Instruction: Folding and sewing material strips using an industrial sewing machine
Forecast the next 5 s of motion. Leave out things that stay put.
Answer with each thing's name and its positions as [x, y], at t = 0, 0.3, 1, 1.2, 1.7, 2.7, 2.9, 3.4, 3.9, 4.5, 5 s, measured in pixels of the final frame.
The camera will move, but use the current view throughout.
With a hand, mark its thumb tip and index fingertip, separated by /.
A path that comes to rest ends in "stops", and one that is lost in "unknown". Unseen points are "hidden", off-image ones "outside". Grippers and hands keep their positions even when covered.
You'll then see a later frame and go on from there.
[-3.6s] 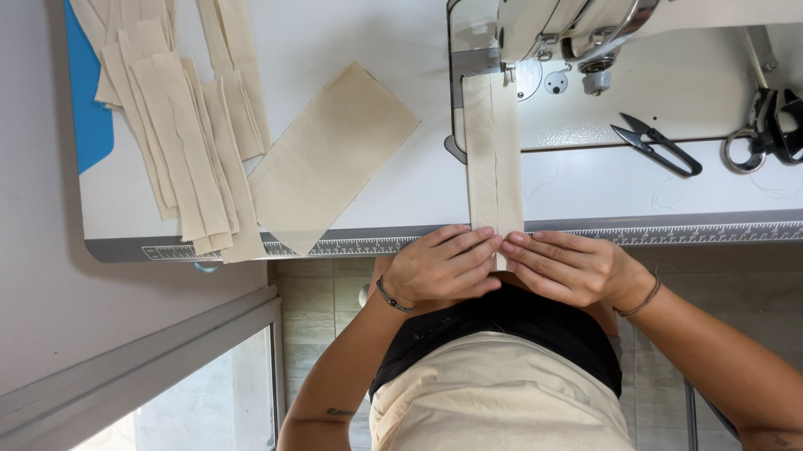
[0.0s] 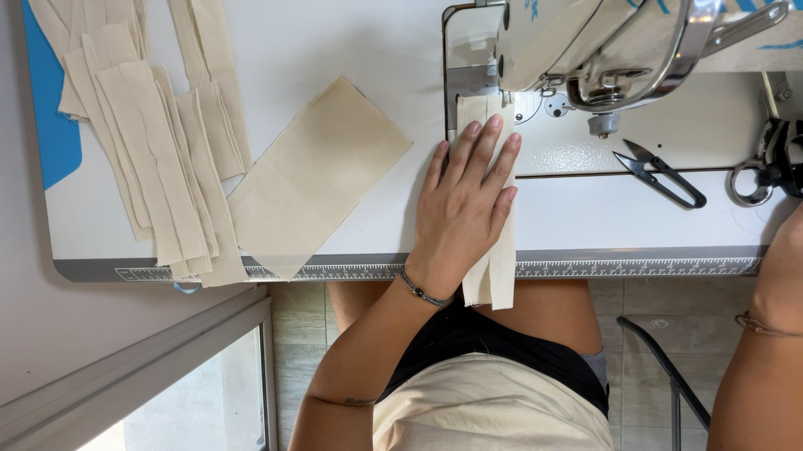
folded beige fabric strip: [488, 202] [485, 202] [482, 190] [481, 186] [478, 173] [476, 138] [476, 134] [474, 117] [474, 103] [472, 84] [471, 71]
left hand: [513, 184]/[519, 134] [510, 185]/[514, 136] [510, 170]/[516, 120] [509, 165]/[515, 114] [501, 168]/[512, 136] [494, 189]/[500, 158] [491, 219]/[493, 187] [502, 250]/[489, 202] [507, 241]/[487, 185] [510, 227]/[484, 169] [513, 218]/[491, 159]

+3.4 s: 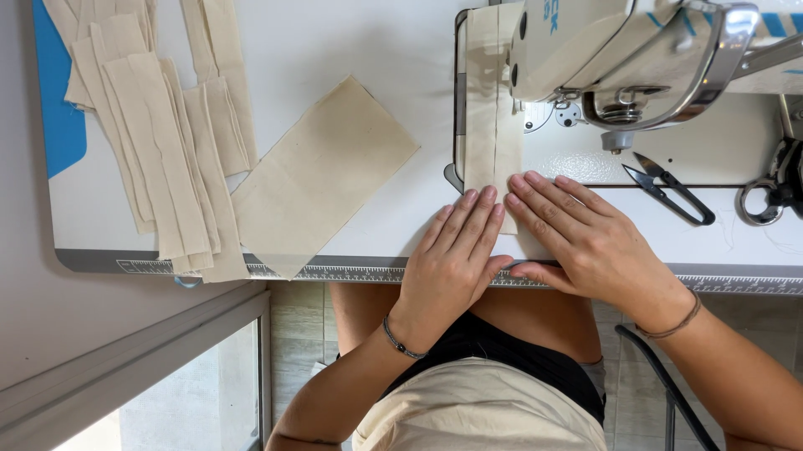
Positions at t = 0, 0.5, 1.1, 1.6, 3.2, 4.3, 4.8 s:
folded beige fabric strip: [492, 119] [493, 105] [492, 86] [492, 73] [490, 33] [492, 1] outside
left hand: [515, 255]/[503, 206] [520, 246]/[502, 189] [523, 232]/[499, 173] [527, 223]/[507, 163] [529, 179]/[512, 117] [505, 153]/[509, 109] [506, 135]/[506, 107]
right hand: [506, 270]/[507, 195] [511, 261]/[509, 181] [510, 245]/[508, 159] [510, 248]/[508, 158] [508, 228]/[515, 134] unknown

